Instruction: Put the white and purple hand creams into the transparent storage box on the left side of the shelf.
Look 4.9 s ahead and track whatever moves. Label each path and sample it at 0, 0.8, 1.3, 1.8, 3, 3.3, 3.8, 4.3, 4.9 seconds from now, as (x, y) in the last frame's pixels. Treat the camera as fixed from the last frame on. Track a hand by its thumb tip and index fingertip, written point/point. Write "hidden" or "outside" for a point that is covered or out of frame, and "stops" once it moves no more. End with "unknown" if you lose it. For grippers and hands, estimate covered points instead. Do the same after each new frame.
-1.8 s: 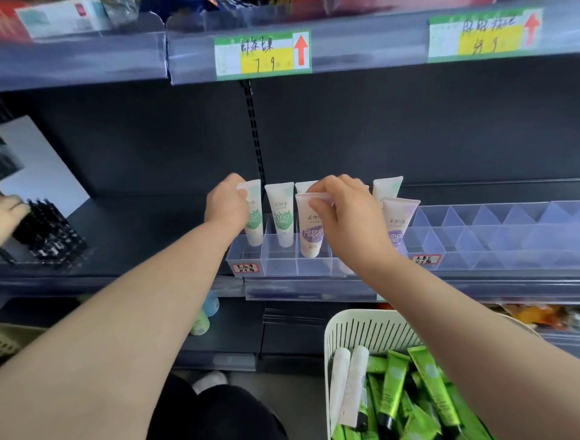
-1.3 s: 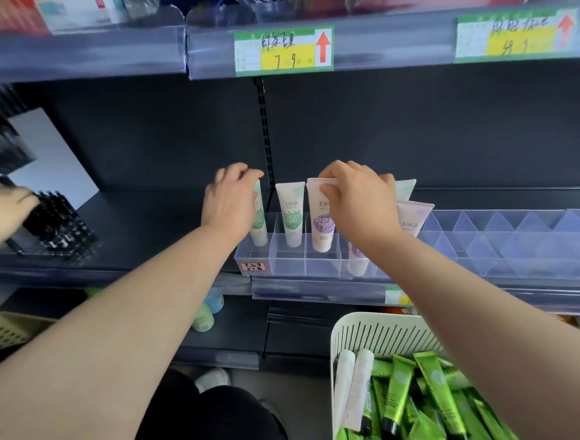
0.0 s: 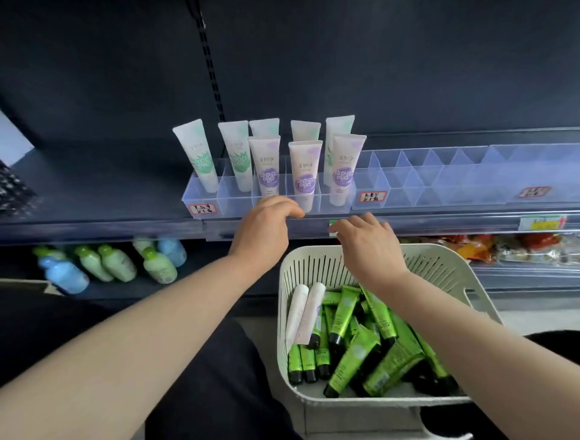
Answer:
white tube with purple label: (296, 315) (296, 315) (298, 323) (304, 334) (340, 321) (340, 284) (253, 192) (184, 149) (201, 168)
white tube with purple label: (311, 313) (314, 306) (315, 306) (350, 295) (388, 300) (394, 281) (318, 201) (228, 149) (238, 178)
left hand: (272, 217)/(298, 211) (293, 275)/(307, 268) (298, 275)/(311, 271) (305, 306)/(314, 301) (337, 307)/(342, 309) (341, 262)/(346, 257) (241, 158)/(248, 151) (156, 120)/(166, 113) (178, 139)/(186, 131)
right hand: (349, 240)/(335, 230) (315, 337)/(302, 336) (321, 331)/(303, 329) (359, 294)/(356, 294) (403, 285)/(398, 283) (406, 263)/(401, 260) (332, 160)/(321, 162) (235, 109)/(228, 115) (246, 146)/(225, 130)

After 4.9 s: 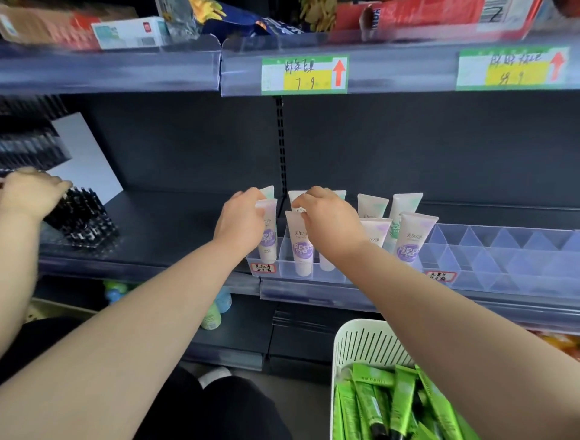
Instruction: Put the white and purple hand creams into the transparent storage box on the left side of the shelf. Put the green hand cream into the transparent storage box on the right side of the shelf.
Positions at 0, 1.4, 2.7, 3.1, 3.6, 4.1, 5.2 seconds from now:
green tube with black cap: (439, 401) (439, 401) (439, 401) (439, 401) (439, 401) (439, 401) (494, 411)
left hand: (254, 206)/(260, 198) (334, 236)/(346, 204) (387, 318)/(394, 289) (414, 336)/(421, 327) (390, 342)/(396, 332) (423, 381)/(430, 370) (421, 439)/(429, 432)
right hand: (313, 217)/(296, 201) (397, 272)/(374, 247) (456, 333)/(431, 303) (468, 344)/(444, 330) (499, 366)/(471, 332) (508, 405)/(475, 376) (494, 391)/(486, 379)

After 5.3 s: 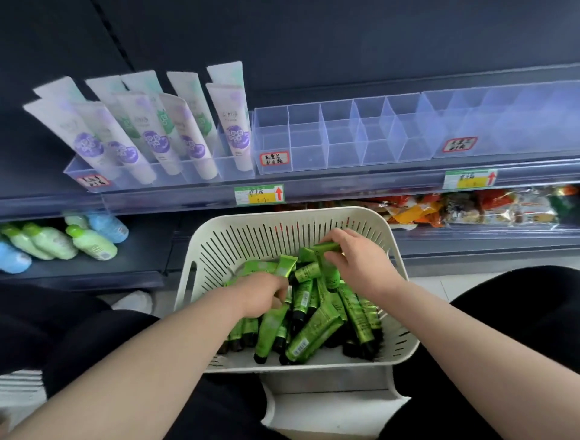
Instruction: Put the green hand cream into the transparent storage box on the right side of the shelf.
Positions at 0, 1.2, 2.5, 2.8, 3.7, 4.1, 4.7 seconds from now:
green tube with black cap: (270, 328) (381, 70) (370, 76) stops
green tube with black cap: (328, 265) (410, 63) (396, 46) (389, 85) stops
green tube with black cap: (285, 268) (285, 268) (285, 268) (285, 268) (277, 279) (288, 273) (304, 243)
green tube with black cap: hidden hidden (326, 259) (326, 259) (314, 271) (326, 262) (343, 223)
left hand: (279, 303)/(281, 301) (371, 39)/(389, 46) (335, 87)/(349, 64) (295, 162)/(306, 144) (271, 264)/(274, 253) (274, 280)/(275, 261) (315, 231)/(304, 213)
right hand: (326, 249)/(320, 241) (430, 25)/(419, 10) (395, 83)/(383, 53) (349, 161)/(330, 137) (341, 265)/(337, 259) (332, 253)/(330, 245) (343, 204)/(335, 189)

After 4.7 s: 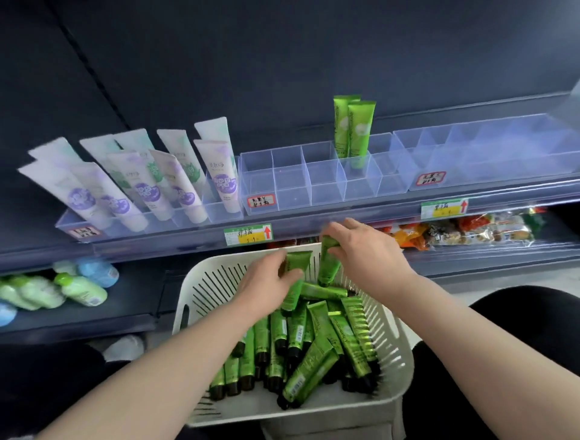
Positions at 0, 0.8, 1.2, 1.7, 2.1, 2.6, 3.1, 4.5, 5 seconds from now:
green tube with black cap: (295, 279) (312, 105) (313, 128) (308, 127) stops
green tube with black cap: (329, 260) (353, 124) (352, 121) (321, 123) (325, 135) stops
green tube with black cap: hidden hidden hidden hidden hidden (294, 325) (294, 325) (306, 320) (287, 261)
green tube with black cap: (305, 371) (305, 371) (305, 371) (305, 371) (305, 371) (305, 371) (303, 368) (331, 304) (323, 261)
left hand: (304, 268)/(292, 250) (300, 88)/(305, 80) (302, 111)/(314, 101) (289, 114)/(290, 89) (293, 112)/(297, 84) (276, 200)/(281, 179) (274, 295)/(274, 275) (299, 332)/(296, 317) (292, 245)/(285, 239)
right hand: (327, 242)/(319, 229) (365, 94)/(356, 78) (364, 93)/(353, 83) (330, 95)/(314, 78) (333, 106)/(316, 88) (324, 198)/(311, 182) (323, 359)/(306, 334) (329, 281)/(324, 279) (326, 236)/(316, 227)

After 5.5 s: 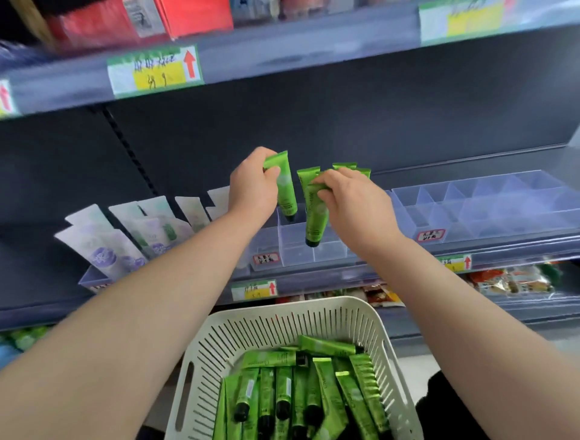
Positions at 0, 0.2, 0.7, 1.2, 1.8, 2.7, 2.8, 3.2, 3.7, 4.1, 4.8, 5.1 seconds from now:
green tube with black cap: (316, 215) (324, 196) (304, 182) (292, 202) stops
green tube with black cap: (272, 359) (272, 359) (272, 359) (272, 359) (272, 359) (280, 355) (282, 355) (285, 360) (282, 376) (274, 285) (256, 198) (252, 197)
green tube with black cap: (328, 386) (328, 386) (328, 386) (328, 386) (328, 386) (318, 375) (318, 377) (319, 373) (313, 349) (310, 282) (297, 204) (280, 194)
left hand: (271, 166)/(278, 158) (278, 171)/(285, 166) (261, 174)/(272, 154) (252, 204)/(274, 183) (271, 291)/(291, 277) (250, 363)/(263, 353) (254, 364)/(267, 355) (263, 372)/(273, 356) (273, 379)/(267, 371) (269, 277)/(263, 262) (245, 181)/(255, 179) (233, 176)/(249, 161)
right hand: (324, 184)/(317, 177) (332, 168)/(325, 164) (313, 155)/(305, 150) (298, 182)/(288, 173) (323, 285)/(308, 275) (317, 387)/(319, 345) (318, 377)/(316, 345) (307, 354)/(302, 345) (307, 331)/(300, 324) (307, 259)/(302, 251) (296, 177)/(289, 171) (279, 165)/(274, 158)

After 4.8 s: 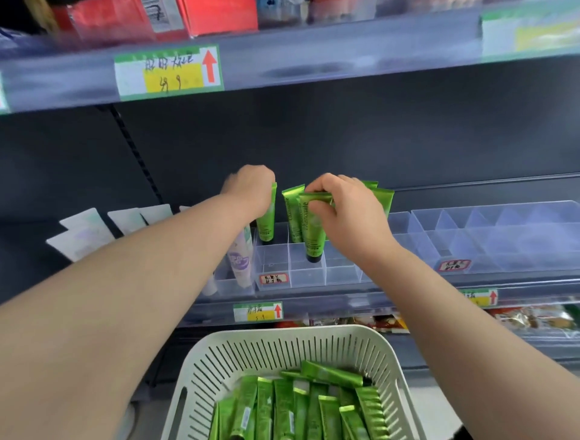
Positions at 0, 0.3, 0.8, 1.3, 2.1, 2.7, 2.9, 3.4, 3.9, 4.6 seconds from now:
green tube with black cap: (314, 227) (295, 214) (275, 224) stops
green tube with black cap: outside outside outside outside outside outside (312, 435) (355, 233) (374, 232) (351, 220)
green tube with black cap: (333, 374) (333, 374) (333, 374) (333, 374) (309, 376) (335, 385) (344, 369) (408, 275) (426, 237) (383, 241)
left hand: (256, 195)/(267, 193) (244, 189)/(262, 174) (225, 199)/(235, 189) (253, 263)/(262, 252) (277, 387)/(283, 374) outside (317, 399)/(316, 395) (340, 205)/(344, 200) (362, 203)/(370, 201) (342, 219)/(355, 207)
right hand: (314, 197)/(307, 189) (296, 182)/(291, 175) (275, 198)/(268, 192) (290, 245)/(283, 240) (335, 394)/(319, 368) (335, 361)/(338, 356) (348, 342)/(345, 330) (414, 241)/(408, 230) (432, 203)/(424, 195) (389, 216)/(387, 209)

